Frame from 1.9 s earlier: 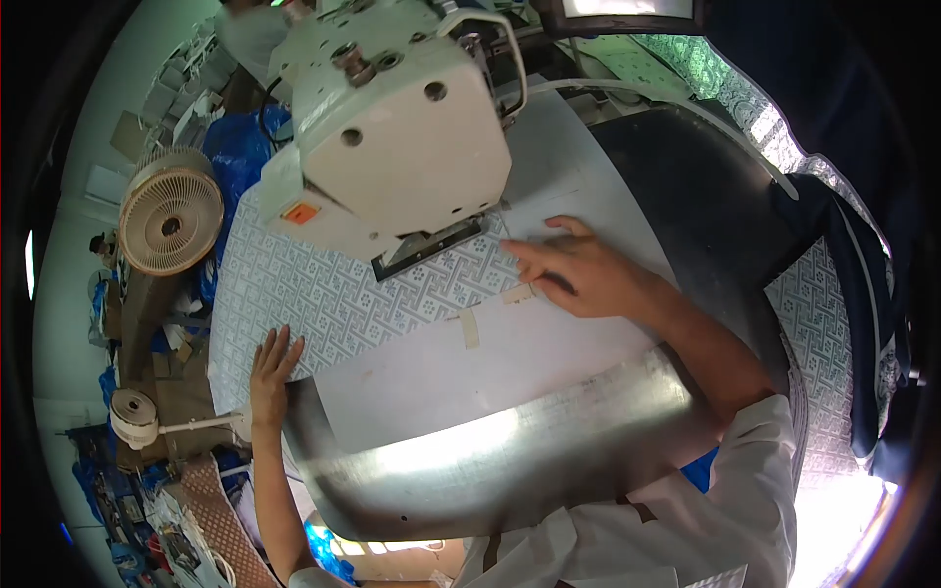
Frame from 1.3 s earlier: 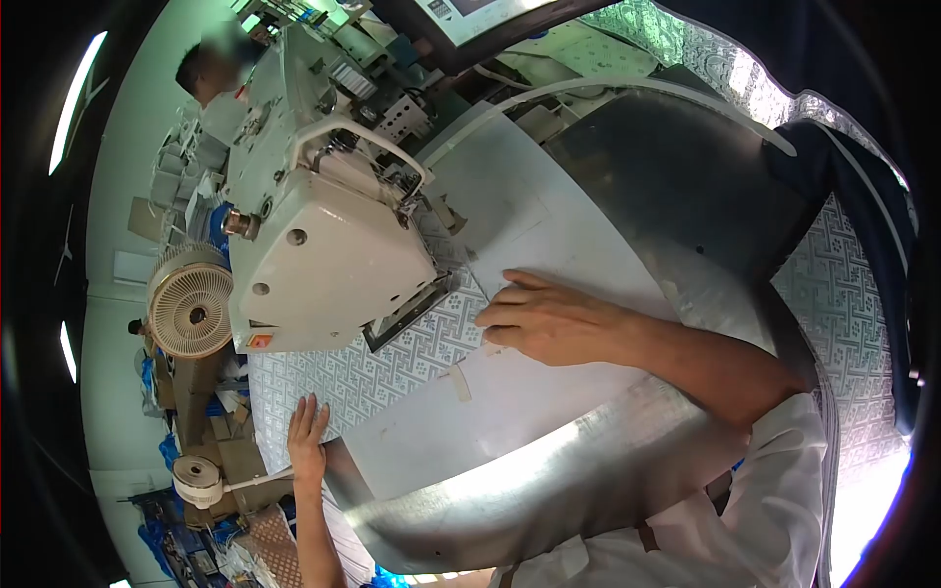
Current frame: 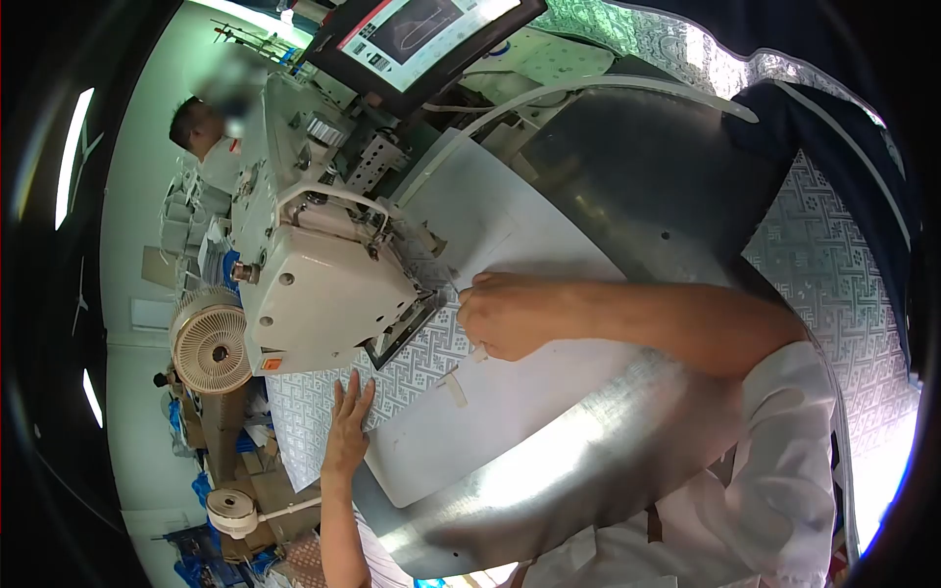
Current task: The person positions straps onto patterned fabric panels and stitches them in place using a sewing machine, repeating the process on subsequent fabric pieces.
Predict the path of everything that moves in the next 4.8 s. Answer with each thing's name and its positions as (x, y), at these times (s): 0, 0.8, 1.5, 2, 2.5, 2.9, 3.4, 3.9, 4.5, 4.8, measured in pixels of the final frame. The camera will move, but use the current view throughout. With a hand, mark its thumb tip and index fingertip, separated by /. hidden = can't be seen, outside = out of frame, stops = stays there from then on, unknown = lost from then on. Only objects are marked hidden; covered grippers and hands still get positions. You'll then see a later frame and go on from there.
silver patterned fabric panel: (335, 382) (309, 394) (319, 398) (314, 396) (300, 384) (300, 385) (328, 382) stops
left hand: (355, 433)/(373, 384) (354, 423)/(372, 380) (353, 429)/(370, 383) (354, 422)/(372, 381) (353, 423)/(372, 381) (352, 423)/(372, 381) (355, 423)/(375, 384) (354, 417)/(372, 380) (357, 418)/(371, 384) (395, 389)/(402, 360)
right hand: (493, 340)/(491, 339) (391, 202)/(387, 200) (391, 199)/(389, 200) (392, 196)/(387, 197) (391, 199)/(389, 196) (398, 222)/(399, 219) (443, 248)/(427, 257) (460, 289)/(448, 301) (463, 298)/(455, 304) (468, 299)/(458, 305)

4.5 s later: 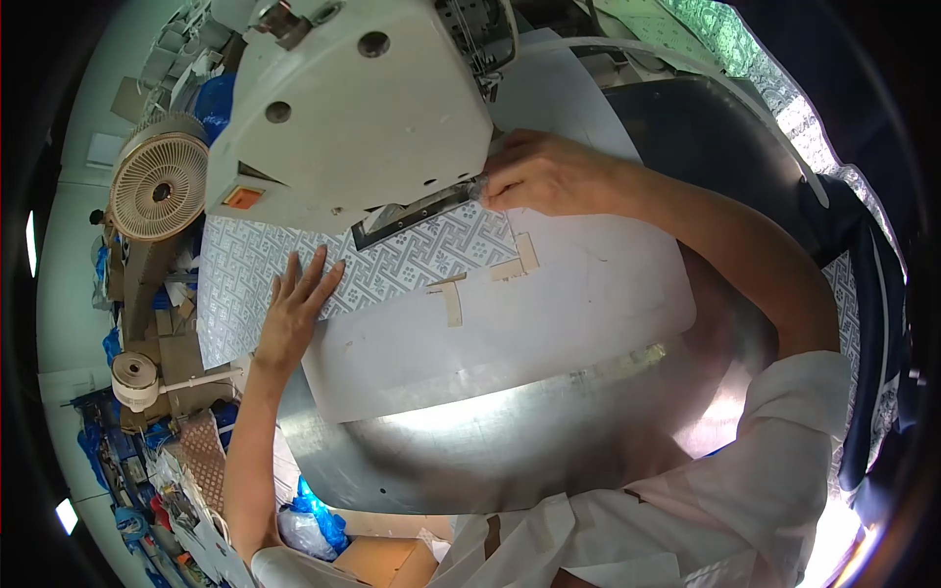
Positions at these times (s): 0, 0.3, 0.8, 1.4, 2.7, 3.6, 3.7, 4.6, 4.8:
left hand: (306, 303)/(337, 265) (369, 281)/(394, 248) (370, 282)/(396, 254) (311, 304)/(345, 271) (312, 304)/(345, 273) (315, 305)/(344, 272) (313, 306)/(344, 273) (458, 286)/(455, 268) (461, 280)/(456, 267)
right hand: (507, 203)/(494, 205) (511, 205)/(496, 208) (512, 206)/(496, 207) (516, 203)/(501, 206) (512, 188)/(502, 201) (514, 185)/(503, 202) (513, 186)/(502, 202) (583, 174)/(562, 174) (738, 100)/(727, 86)

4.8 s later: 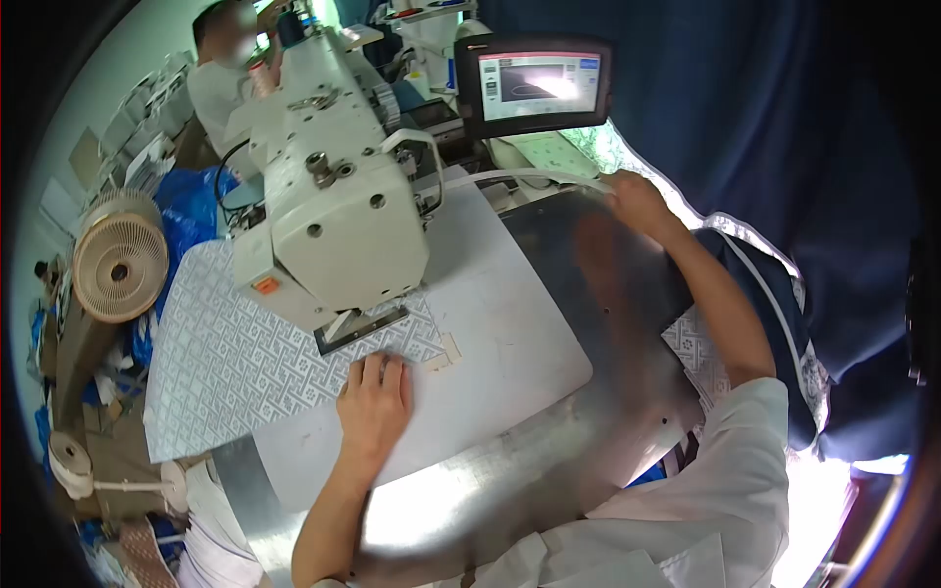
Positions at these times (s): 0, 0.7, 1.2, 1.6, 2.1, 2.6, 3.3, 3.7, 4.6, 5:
white handle strap: (544, 175) (585, 118) (542, 211) (550, 232) (532, 240) (535, 252) (536, 212) (525, 214) (511, 218) (505, 213)
left hand: (404, 371)/(399, 361) (403, 368)/(399, 358) (441, 381)/(438, 366) (440, 369)/(440, 365) (437, 376)/(431, 367) (438, 390)/(433, 376) (427, 382)/(425, 353) (373, 344)/(372, 320) (360, 334)/(361, 326) (361, 334)/(361, 327)
right hand: (605, 198)/(596, 189) (604, 169)/(589, 166) (509, 298)/(500, 302) (501, 323)/(508, 303) (459, 371)/(457, 362) (467, 388)/(423, 364) (436, 273)/(424, 264) (419, 294)/(414, 292) (418, 287)/(407, 277) (415, 294)/(403, 282)

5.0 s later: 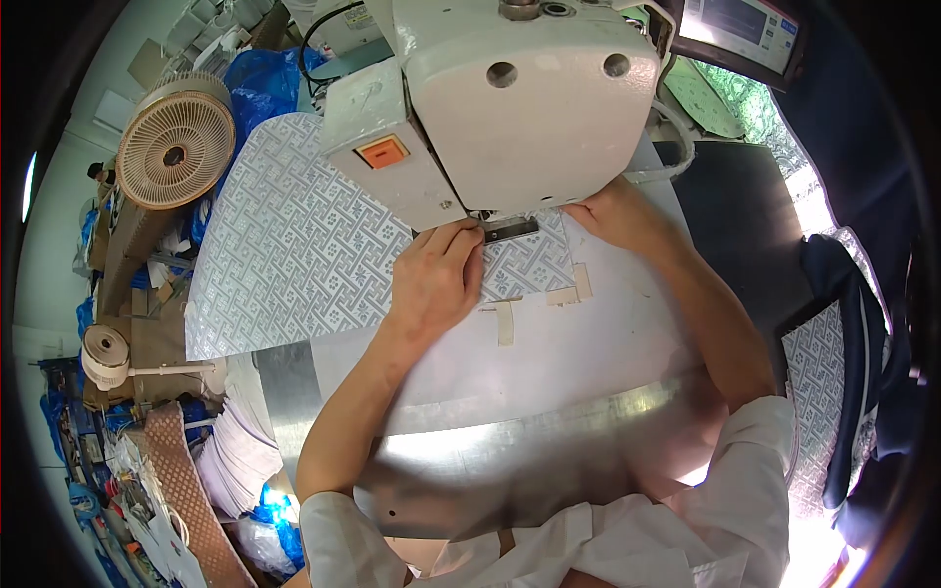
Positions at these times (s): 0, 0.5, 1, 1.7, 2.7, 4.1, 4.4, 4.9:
left hand: (476, 244)/(478, 235) (475, 245)/(481, 226) (472, 252)/(485, 225) (484, 255)/(510, 217) (484, 246)/(496, 226) (496, 247)/(495, 218) (498, 256)/(497, 223) (471, 254)/(473, 232)
right hand: (553, 209)/(542, 191) (552, 213)/(542, 195) (554, 214)/(544, 201) (539, 216)/(534, 185) (568, 206)/(556, 208) (577, 215)/(555, 213) stops

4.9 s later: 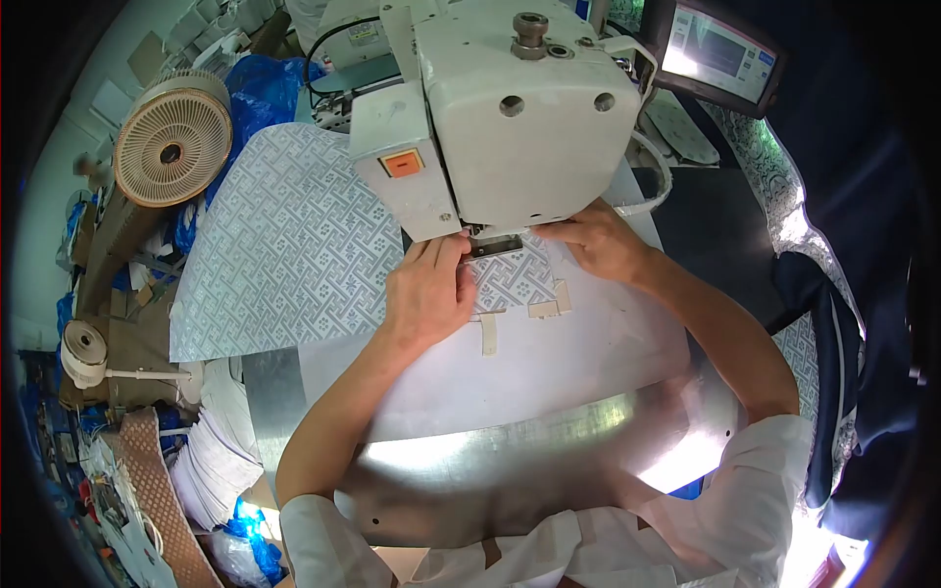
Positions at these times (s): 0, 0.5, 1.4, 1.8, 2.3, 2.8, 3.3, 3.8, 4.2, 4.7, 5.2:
silver patterned fabric panel: (316, 232) (357, 252) (349, 252) (340, 249) (333, 252) (341, 257) (286, 258) (311, 244) (308, 245) (311, 233) (296, 236)
white handle strap: (666, 179) (673, 190) (660, 186) (651, 186) (658, 181) (670, 186) (649, 183) (674, 188) (697, 202) (661, 222) (661, 222)
left hand: (460, 267)/(463, 247) (461, 270)/(470, 257) (501, 320)/(522, 287) (501, 318)/(492, 269) (504, 317)/(491, 266) (501, 317)/(490, 266) (502, 317)/(487, 269) (498, 312)/(487, 268) (465, 337)/(456, 285) (366, 334)/(359, 283) (296, 305)/(313, 279)
right hand: (556, 231)/(541, 231) (562, 230)/(540, 229) (561, 231)/(539, 231) (561, 231)/(537, 230) (563, 230)/(541, 227) (567, 232)/(543, 230) (571, 233)/(541, 229) (569, 238)/(540, 232) (601, 264)/(572, 251) outside unknown

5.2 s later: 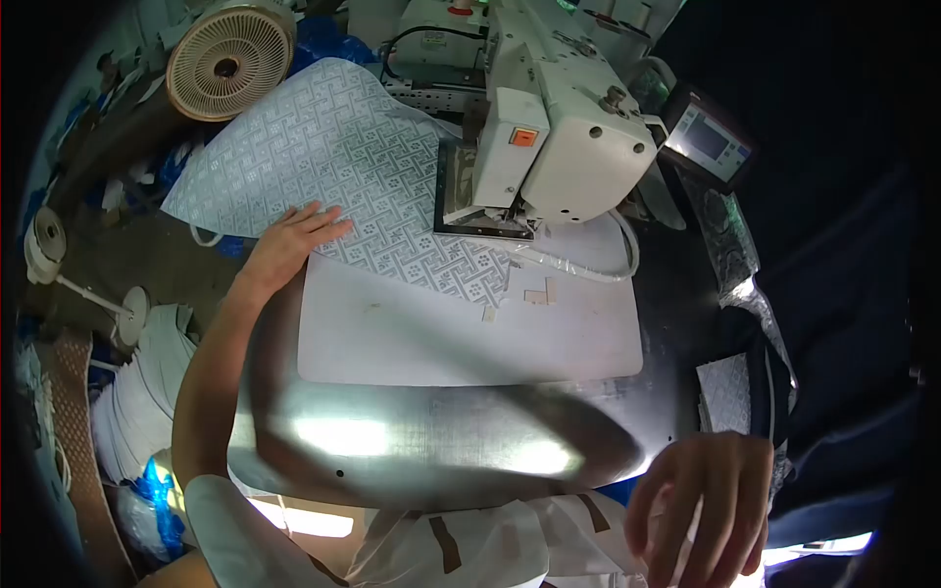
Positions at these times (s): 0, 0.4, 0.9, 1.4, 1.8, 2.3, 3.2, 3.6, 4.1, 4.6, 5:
silver patterned fabric panel: (346, 176) (323, 312) (319, 391) (363, 374) (369, 371) (374, 361) (371, 361) (369, 367) (366, 367) (375, 368) (399, 363)
white handle strap: (634, 257) (634, 257) (634, 257) (650, 331) (651, 324) (646, 320) (654, 332) (655, 329) (658, 332) (658, 334) (667, 332)
left hand: (315, 241)/(340, 222) (312, 419)/(331, 394) (343, 445)/(343, 419) (363, 263)/(362, 236) (357, 258)/(366, 243) (347, 245)/(359, 239) (338, 259)/(349, 237) (326, 248)/(340, 227) (332, 264)/(346, 235) (336, 264)/(345, 237) (332, 266)/(341, 249)
right hand: outside outside (458, 453)/(441, 451) (559, 433)/(552, 424) (561, 422)/(556, 414) (562, 421)/(558, 413) (564, 421)/(559, 413) (561, 422)/(556, 414) (562, 421)/(556, 413) (562, 420)/(560, 412) (552, 447)/(578, 415)

